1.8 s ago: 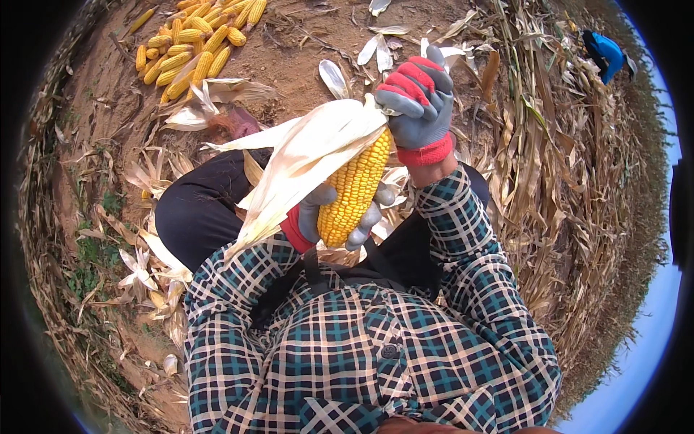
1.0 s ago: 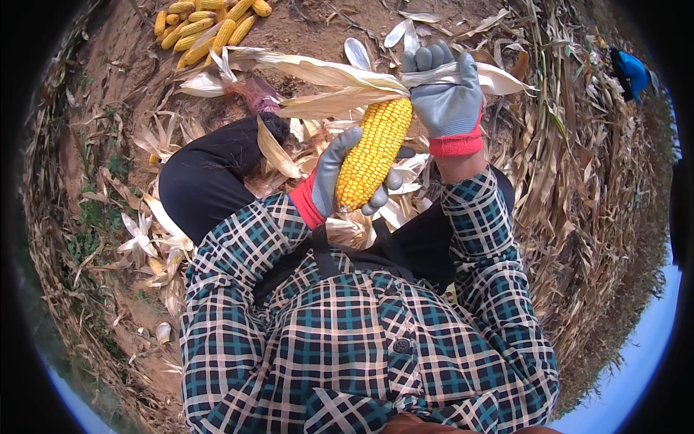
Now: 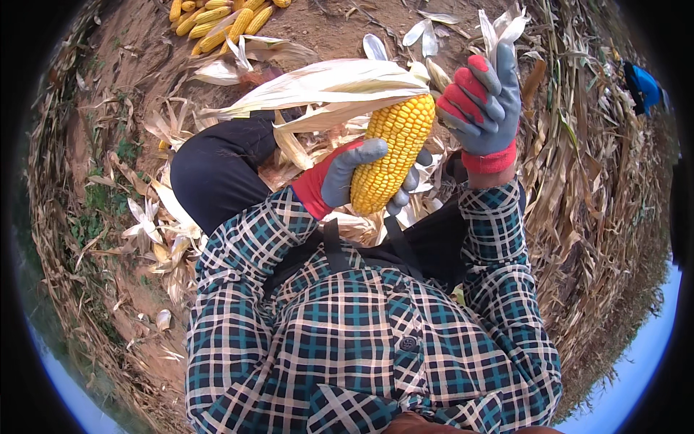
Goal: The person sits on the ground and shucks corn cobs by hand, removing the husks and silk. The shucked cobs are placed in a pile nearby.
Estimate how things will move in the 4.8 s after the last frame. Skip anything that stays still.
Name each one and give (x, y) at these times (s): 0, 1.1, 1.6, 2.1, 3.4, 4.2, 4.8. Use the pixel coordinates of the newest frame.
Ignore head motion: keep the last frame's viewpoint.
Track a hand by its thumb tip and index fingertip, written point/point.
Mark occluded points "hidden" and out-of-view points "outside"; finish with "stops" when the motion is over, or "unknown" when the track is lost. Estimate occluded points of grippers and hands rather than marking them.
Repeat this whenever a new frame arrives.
yellow corn cob: (391, 152) hidden (381, 152) (380, 174) (377, 113) (399, 164) (366, 125)
left hand: (379, 141)/(419, 157) (356, 96)/(377, 86) (397, 133)/(402, 135) (359, 150)/(422, 181) (381, 133)/(366, 107) (408, 168)/(424, 163) (374, 108)/(392, 123)
right hand: (501, 50)/(502, 94) (491, 51)/(446, 33) (408, 77)/(394, 71) (498, 73)/(507, 105) (417, 71)/(408, 54) (494, 63)/(480, 108) (394, 92)/(404, 47)

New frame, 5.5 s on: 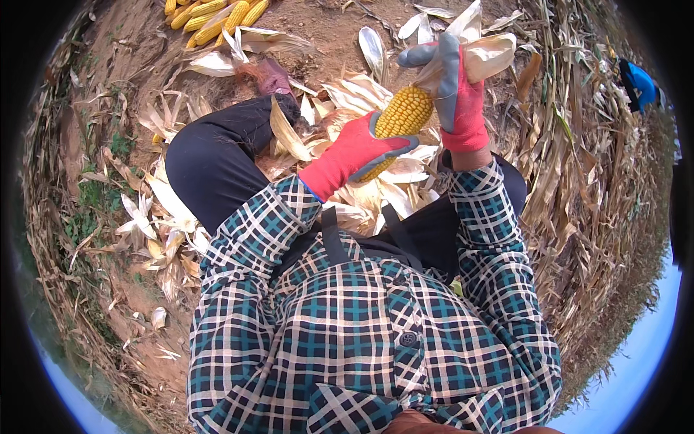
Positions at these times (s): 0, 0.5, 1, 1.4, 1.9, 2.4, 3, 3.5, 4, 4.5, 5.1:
yellow corn cob: (395, 128) (389, 119) (410, 153) (386, 140) outside hidden hidden hidden hidden hidden hidden
corn ear in weathered husk: (444, 71) (444, 71) (444, 71) (444, 71) (444, 71) (444, 71) (444, 71) (444, 71) (448, 78) (441, 80) (450, 98)
left hand: (410, 144)/(396, 126) (402, 141)/(385, 120) (397, 136)/(441, 164) (384, 117)/(403, 142) outside outside outside outside outside outside (337, 29)/(366, 36)
right hand: (445, 41)/(420, 55) (394, 57)/(393, 61) (512, 41)/(501, 95) (526, 56)/(525, 81) (514, 56)/(507, 60) (418, 101)/(412, 106) (331, 219)/(322, 211) (432, 94)/(431, 98) (446, 102)/(466, 99) (429, 103)/(435, 107) (453, 121)/(458, 112)

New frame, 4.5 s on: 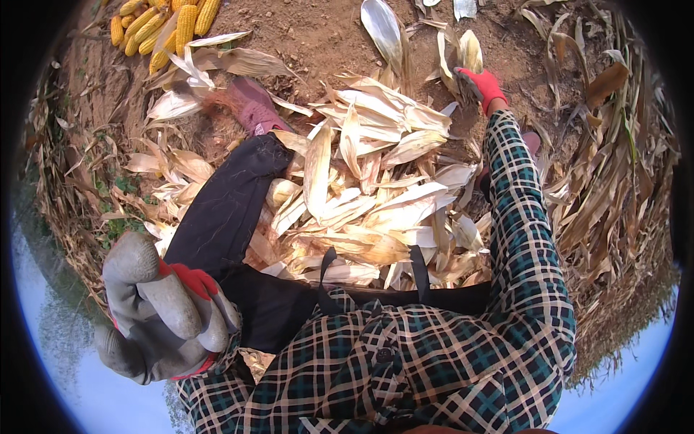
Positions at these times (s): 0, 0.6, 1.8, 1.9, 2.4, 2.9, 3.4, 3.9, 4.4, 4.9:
corn ear in weathered husk: (470, 56) (462, 147) (338, 312) (345, 312) (338, 313) (327, 329) (412, 182) (498, 167) (379, 298) (331, 357)
left hand: (97, 342)/(138, 200) (220, 277)/(268, 215) (349, 179)/(358, 164) (350, 173)/(362, 165) (378, 225)/(376, 177) (345, 191)/(349, 183) (199, 168)/(209, 146) (226, 188)/(237, 169) (337, 245)/(237, 277) (378, 246)/(385, 196)
right hand: (457, 70)/(466, 71) (477, 135)/(488, 112) (441, 156)/(388, 125) (432, 157)/(385, 130) (426, 140)/(392, 109) (386, 180)/(369, 140) (528, 97)/(507, 76) (621, 130)/(613, 104) (489, 162)/(473, 123) (490, 208)/(432, 127)

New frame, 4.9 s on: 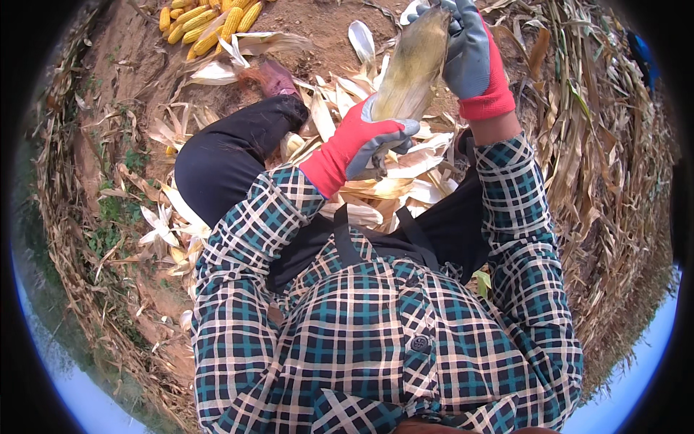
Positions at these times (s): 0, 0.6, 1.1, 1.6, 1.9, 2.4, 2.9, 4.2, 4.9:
corn ear in weathered husk: (410, 78) (375, 56) (375, 71) (399, 88) (399, 84) (368, 62) (358, 59) (268, 62) (287, 58)
left hand: (410, 125)/(406, 105) (395, 110)/(370, 78) (396, 122)/(405, 106) (398, 149)/(404, 125) (383, 140)/(396, 105) (393, 93)/(375, 64) (361, 76)/(379, 55) (231, 45)/(250, 35) (271, 54)/(277, 47)
right hand: (467, 12)/outside (401, 55)/(397, 52) (397, 69)/(387, 66) (390, 56)/(369, 55) (407, 51)/(369, 49) (396, 56)/(384, 39) (426, 17)/(387, 21) (454, 32)/(422, 30) (342, 134)/(323, 126)

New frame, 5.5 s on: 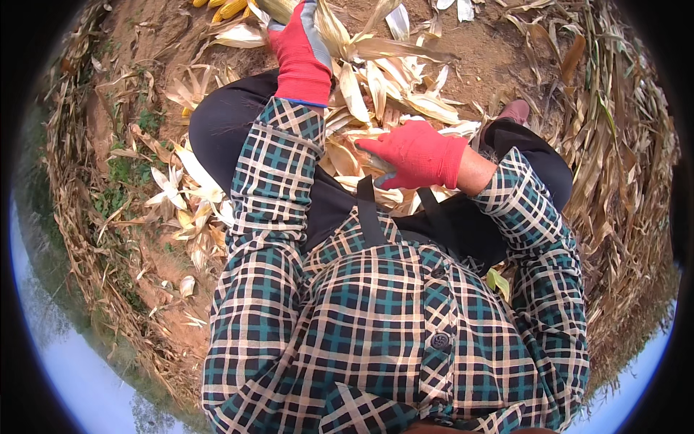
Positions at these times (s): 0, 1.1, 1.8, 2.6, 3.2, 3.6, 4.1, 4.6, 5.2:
corn ear in weathered husk: (309, 20) (362, 25) (319, 27) (369, 37) (383, 53) (373, 23) (364, 38) (385, 46) (427, 59)
left hand: (307, 7)/outside (379, 49)/(393, 55) (299, 12)/(330, 7) (352, 41)/(376, 40) (368, 25)/(394, 23) (380, 24)/(364, 0) (361, 19)/(361, 14) (338, 25)/(375, 24) (350, 24)/(350, 25)
right hand: (387, 181)/(367, 145) (388, 70)/(370, 84) (383, 141)/(378, 86) (376, 100)/(367, 66) (456, 24)/(451, 61) (380, 139)/(382, 180) (433, 64)/(459, 20) (376, 129)/(385, 77) (383, 97)/(387, 77)

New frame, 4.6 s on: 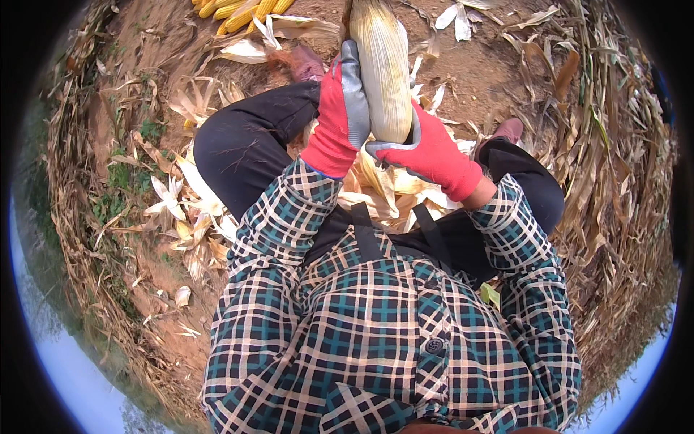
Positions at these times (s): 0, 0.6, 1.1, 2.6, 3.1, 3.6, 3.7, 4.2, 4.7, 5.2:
corn ear in weathered husk: (383, 71) (422, 83) (485, 59) (402, 159) (413, 119) (424, 116) (423, 125) (420, 60) (432, 77) (411, 56)
left hand: (340, 50)/(375, 49) (351, 49)/(351, 49) (351, 50)/(381, 64) (440, 130)/(439, 103) (430, 117)/(437, 96) (400, 117)/(436, 81) (402, 126)/(442, 98) (424, 97)/(412, 72) (433, 122)/(428, 114) (412, 107)/(385, 72)
right hand: (373, 151)/(383, 100) (380, 121)/(384, 101) (481, 59)/(472, 43) (412, 83)/(405, 57) (501, 28)/(476, 33) (448, 85)/(411, 79) (450, 76)/(414, 74) (421, 67)/(409, 56) (454, 47)/(432, 35) (414, 62)/(408, 54)

